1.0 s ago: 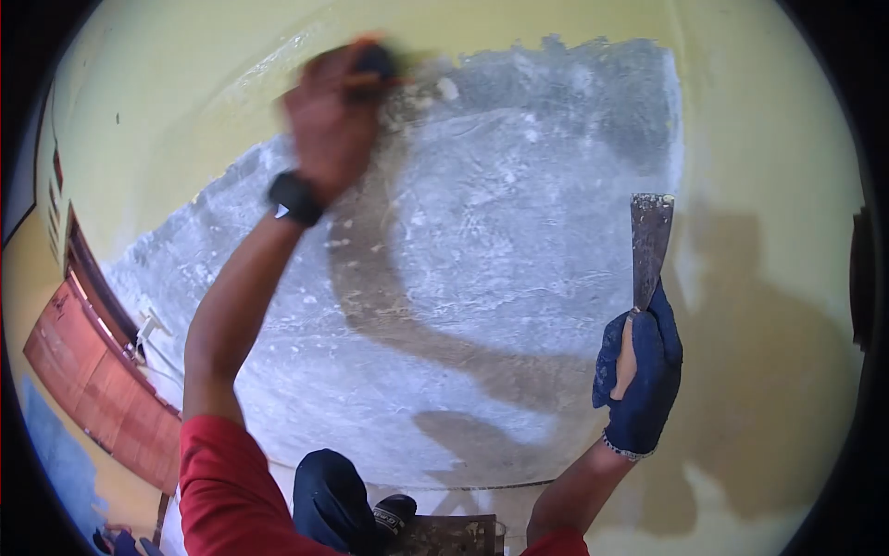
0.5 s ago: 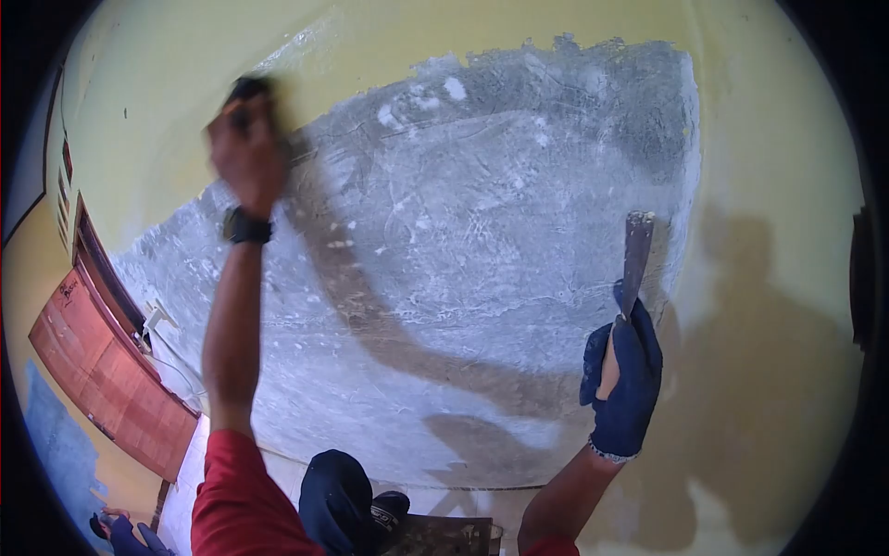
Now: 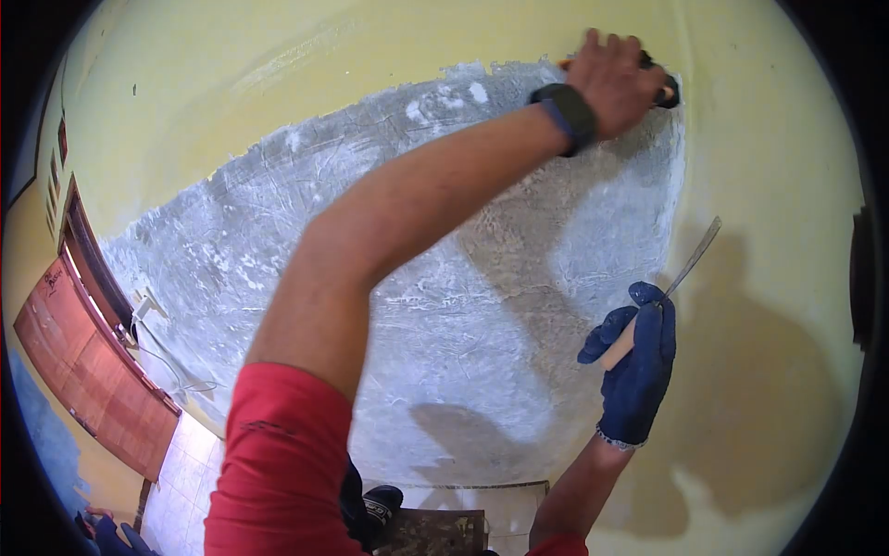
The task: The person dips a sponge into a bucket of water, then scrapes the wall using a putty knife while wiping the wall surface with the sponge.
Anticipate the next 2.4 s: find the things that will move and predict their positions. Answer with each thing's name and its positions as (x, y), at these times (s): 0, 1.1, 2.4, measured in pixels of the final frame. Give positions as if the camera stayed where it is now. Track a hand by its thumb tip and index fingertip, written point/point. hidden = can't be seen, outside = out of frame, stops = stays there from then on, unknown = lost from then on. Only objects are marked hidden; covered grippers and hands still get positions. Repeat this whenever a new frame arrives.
black and orange sponge: (632, 81) (617, 45) (479, 104)
putty knife with wooden handle: (664, 296) (645, 281) (571, 262)
left hand: (643, 88)/(647, 71) (630, 54)/(632, 47) (480, 111)/(507, 90)
right hand: (654, 305)/(632, 290) (645, 291)/(622, 281) (575, 268)/(563, 280)

